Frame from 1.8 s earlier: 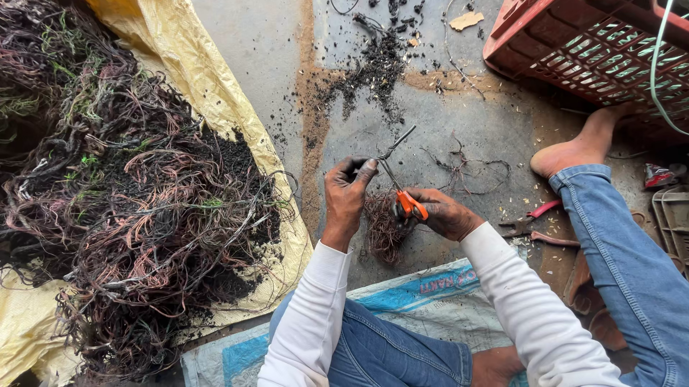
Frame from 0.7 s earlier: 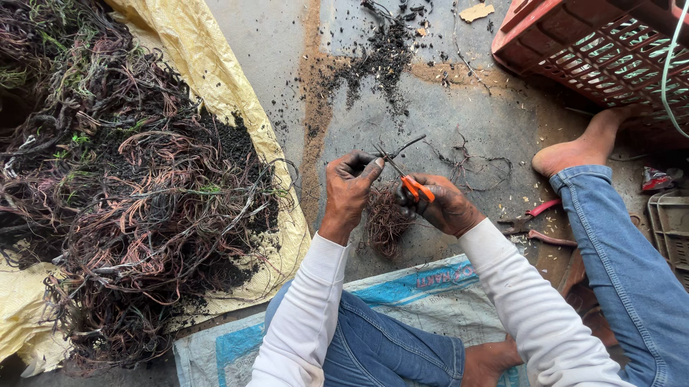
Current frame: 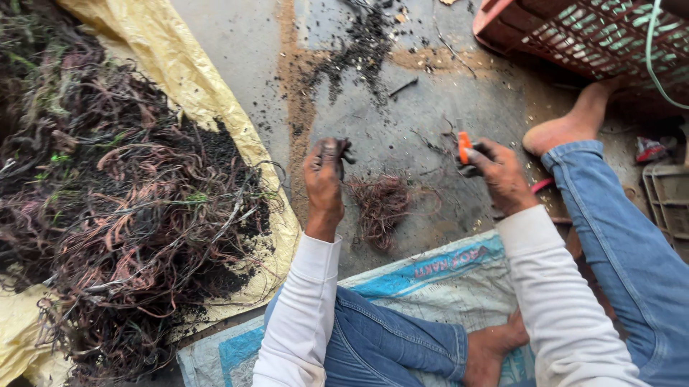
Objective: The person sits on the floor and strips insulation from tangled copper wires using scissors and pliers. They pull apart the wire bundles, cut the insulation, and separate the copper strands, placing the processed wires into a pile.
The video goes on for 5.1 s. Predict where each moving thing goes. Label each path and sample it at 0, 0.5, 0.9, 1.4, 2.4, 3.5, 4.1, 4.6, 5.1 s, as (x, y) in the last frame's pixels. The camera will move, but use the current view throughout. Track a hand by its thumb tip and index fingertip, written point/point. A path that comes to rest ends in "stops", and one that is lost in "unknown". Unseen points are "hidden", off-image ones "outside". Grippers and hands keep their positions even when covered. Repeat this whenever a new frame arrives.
orange-handled scissors: (463, 145) (498, 234) (491, 240) (478, 250) stops
short black-coated wire: (342, 148) (349, 141) (353, 152) (383, 164) (376, 158) (373, 161) (370, 154) (377, 161) (377, 161)
left hand: (330, 143)/(343, 144) (356, 158)/(355, 137) (353, 152)/(357, 142) (376, 170)/(376, 159) (375, 163)/(377, 162) (374, 163)/(376, 166) (369, 160)/(369, 160) (373, 166)/(372, 166) (374, 167)/(374, 166)
right hand: (469, 153)/(461, 154) (488, 243)/(507, 247) (457, 211)/(454, 195) (402, 167)/(398, 158) (423, 124)/(425, 100) (414, 140)/(414, 134) (383, 158)/(378, 147) (387, 156)/(389, 151) (387, 159)/(380, 145)

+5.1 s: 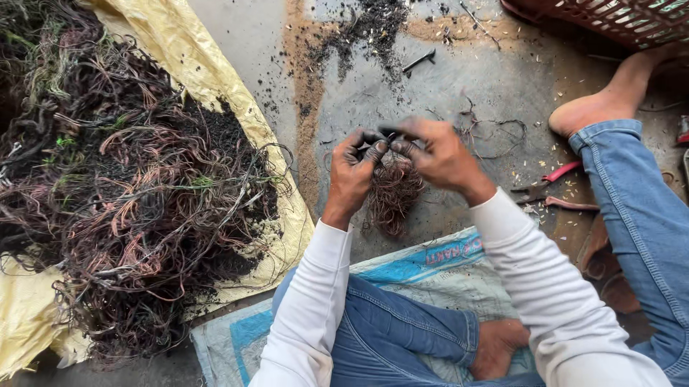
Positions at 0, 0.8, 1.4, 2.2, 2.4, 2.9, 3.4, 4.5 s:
right hand: (399, 138)/(391, 123) (408, 132)/(406, 123) (406, 137)/(402, 127) (406, 140)/(407, 141) (403, 137)/(405, 135) (406, 147)/(406, 140) (498, 75)/(495, 57) (400, 146)/(402, 136)

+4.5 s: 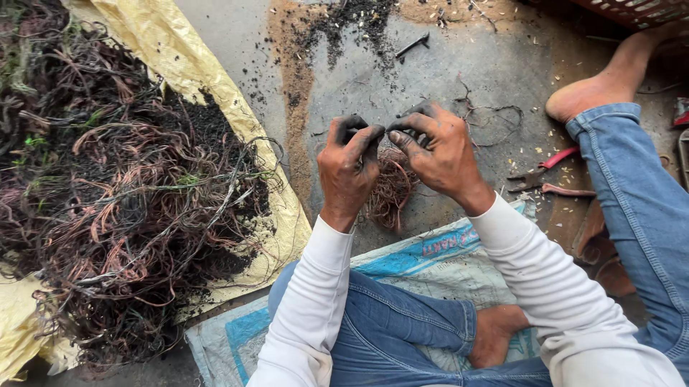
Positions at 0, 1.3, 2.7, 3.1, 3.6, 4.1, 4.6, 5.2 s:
short black-coated wire: (383, 130) (380, 137) (398, 141) (394, 136) (393, 138) (375, 133) (395, 136) (392, 136)
left hand: (373, 138)/(378, 123) (376, 142)/(375, 136) (393, 147)/(397, 143) (389, 140)/(387, 128) (384, 145)/(384, 133) (366, 129)/(362, 126) (388, 140)/(386, 132) (386, 142)/(385, 141)
right hand: (394, 135)/(396, 125) (394, 141)/(390, 135) (409, 141)/(409, 136) (405, 140)/(407, 136) (402, 143)/(402, 138) (405, 149)/(402, 146) (402, 137)/(403, 132) (406, 142)/(402, 133)

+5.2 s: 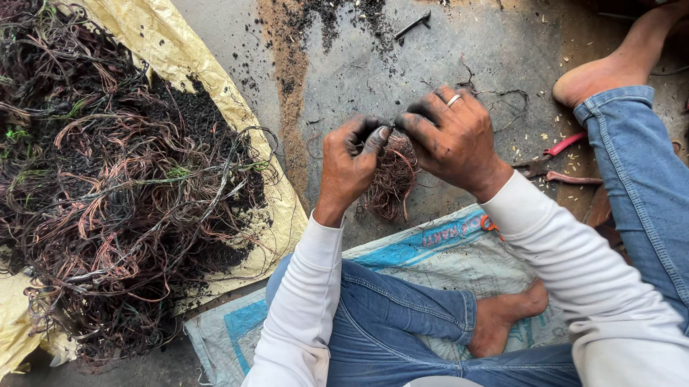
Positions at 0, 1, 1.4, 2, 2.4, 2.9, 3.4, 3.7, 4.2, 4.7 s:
short black-coated wire: (392, 125) (394, 124) (393, 128) (386, 122) (389, 128) (380, 116) (381, 124) (380, 123) (382, 128) (383, 130)
right hand: (406, 131)/(402, 121) (402, 125)/(405, 122) (400, 129)/(402, 120) (399, 123)/(398, 113) (397, 131)/(401, 120) (394, 111)/(390, 111) (389, 129)/(391, 116) (390, 130)/(392, 121) (393, 127)/(396, 117) (399, 134)/(395, 121)

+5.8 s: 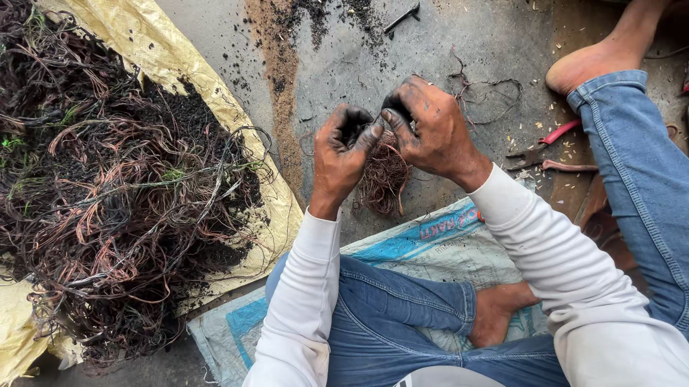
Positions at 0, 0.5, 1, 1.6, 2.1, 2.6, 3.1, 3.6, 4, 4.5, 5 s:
short black-coated wire: (380, 116) (365, 115) (367, 113) (367, 109) (366, 119) (372, 114) (372, 123) (355, 102) (349, 78) (370, 114) hidden
small tangled copper wire bundle: (383, 175) (383, 175) (383, 175) (383, 175) (383, 175) (383, 175) (383, 175) (383, 175) (384, 179) (410, 178) (429, 136)
left hand: (373, 125)/(369, 126) (320, 107)/(344, 108) (358, 112)/(358, 116) (361, 117)/(362, 112) (362, 123)/(361, 115) (367, 125)/(361, 108) (361, 113)/(356, 129) (329, 104)/(331, 116) (334, 105)/(337, 92) (355, 116)/(356, 117) (413, 165)/(391, 116)
right hand: (388, 115)/(394, 106) (385, 114)/(391, 109) (382, 111)/(388, 107) (377, 105)/(379, 95) (387, 118)/(382, 112) (393, 116)/(379, 99) (400, 115)/(398, 106) (386, 158)/(396, 114) (405, 173)/(397, 139) (436, 162)/(429, 139) (442, 143)/(447, 124)

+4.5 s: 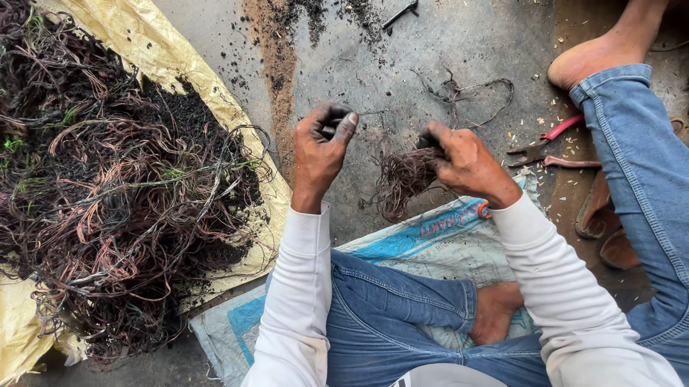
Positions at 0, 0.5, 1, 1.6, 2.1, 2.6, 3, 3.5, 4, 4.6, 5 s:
small tangled copper wire bundle: (406, 178) (423, 137) (408, 129) (395, 130) (374, 116) (357, 122) (362, 120) (378, 125) (381, 124) (385, 127) (373, 125)
loose thin dark wire strands: (467, 97) (467, 97) (447, 79) hidden hidden hidden hidden hidden hidden hidden hidden
left hand: (353, 115)/(353, 116) (412, 164)/(389, 115) (405, 152)/(394, 114) (382, 132)/(373, 97) (397, 152)/(380, 106) (340, 127)/(358, 108) (351, 133)/(374, 122) (359, 127)/(370, 112) (369, 134)/(364, 110) (376, 133)/(361, 100) (362, 125)/(351, 96)
right hand: (435, 161)/(428, 137) (440, 141)/(446, 122) (441, 138)/(442, 113) (436, 143)/(442, 93) (389, 160)/(411, 125) (435, 139)/(432, 124) (393, 149)/(396, 131) (445, 98)/(437, 106) (444, 105)/(442, 98) (468, 112)/(449, 95) (486, 116)/(485, 98)

